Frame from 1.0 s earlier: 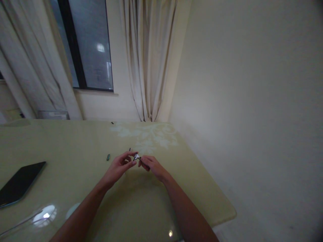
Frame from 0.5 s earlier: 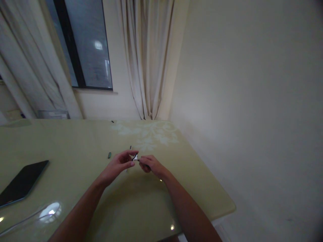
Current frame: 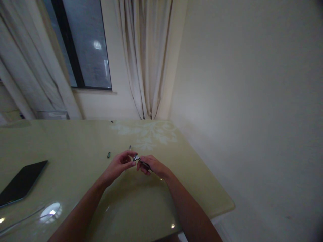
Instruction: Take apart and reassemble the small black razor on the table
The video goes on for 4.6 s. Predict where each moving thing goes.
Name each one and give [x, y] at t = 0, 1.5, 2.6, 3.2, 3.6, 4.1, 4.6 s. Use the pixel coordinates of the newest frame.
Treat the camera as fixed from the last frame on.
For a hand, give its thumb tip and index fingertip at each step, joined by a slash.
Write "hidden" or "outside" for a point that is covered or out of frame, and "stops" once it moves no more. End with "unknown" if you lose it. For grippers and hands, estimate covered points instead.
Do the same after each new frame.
black and silver razor handle: [143, 163] [147, 155] [148, 155] [176, 148] [178, 149] [160, 149] [149, 155]
small razor blade cartridge: [135, 157] [137, 158] [141, 159] [170, 150] [173, 151] stops
small razor blade cartridge: [108, 155] [108, 155] [108, 155] [108, 155] [106, 156] [126, 153] [139, 158]
left hand: [136, 162]/[136, 156] [141, 161]/[136, 155] [139, 158]/[138, 159] [110, 155]/[110, 150] [108, 157]/[109, 155] [127, 156]/[125, 152] [140, 162]/[138, 155]
right hand: [140, 156]/[138, 169] [139, 158]/[141, 160] [141, 158]/[143, 159] [172, 150]/[172, 151] [174, 150]/[176, 151] [153, 147]/[152, 151] [140, 156]/[141, 159]

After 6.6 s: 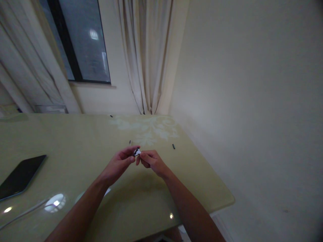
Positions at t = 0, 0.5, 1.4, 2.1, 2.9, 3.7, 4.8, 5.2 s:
black and silver razor handle: [141, 154] [140, 154] [139, 154] [142, 155] [145, 156] [181, 143] [181, 147] [181, 147]
small razor blade cartridge: [174, 147] [174, 147] [174, 147] [174, 147] [174, 147] [174, 147] [172, 147] [156, 152]
small razor blade cartridge: [136, 152] [136, 153] [135, 153] [138, 154] [137, 153] [178, 140] stops
white toothbrush with dark bristles: [130, 143] [130, 143] [130, 143] [130, 143] [130, 143] [128, 152] [184, 139] [171, 141]
left hand: [135, 158]/[138, 148] [136, 159]/[138, 148] [137, 159]/[138, 149] [139, 158]/[140, 150] [140, 157]/[139, 148] [128, 156]/[125, 162] [173, 150]/[171, 143] [157, 154]/[156, 149]
right hand: [141, 152]/[138, 164] [140, 154]/[135, 166] [141, 153]/[135, 164] [140, 154]/[140, 165] [139, 156]/[139, 161] [178, 144]/[180, 144] [181, 135]/[179, 142] [166, 140]/[165, 146]

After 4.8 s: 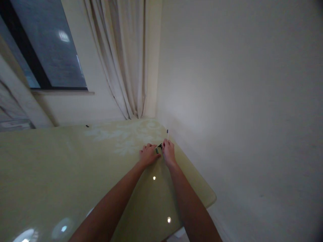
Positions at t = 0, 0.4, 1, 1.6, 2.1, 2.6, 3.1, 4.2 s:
small razor blade cartridge: [157, 151] [139, 159] [116, 162] [117, 170] [108, 162] [111, 164] stops
white toothbrush with dark bristles: [168, 141] [154, 145] [128, 155] [126, 159] [139, 153] [125, 161] stops
left hand: [159, 154]/[157, 146] [141, 161]/[140, 155] [121, 167]/[118, 159] [124, 172]/[124, 162] [115, 164]/[113, 157] [116, 165]/[115, 159] stops
right hand: [165, 137]/[164, 145] [149, 145]/[149, 151] [120, 161]/[123, 164] [117, 168]/[119, 169] [137, 148]/[133, 156] [125, 160]/[123, 166] [125, 163]/[121, 164] [126, 161]/[125, 161]

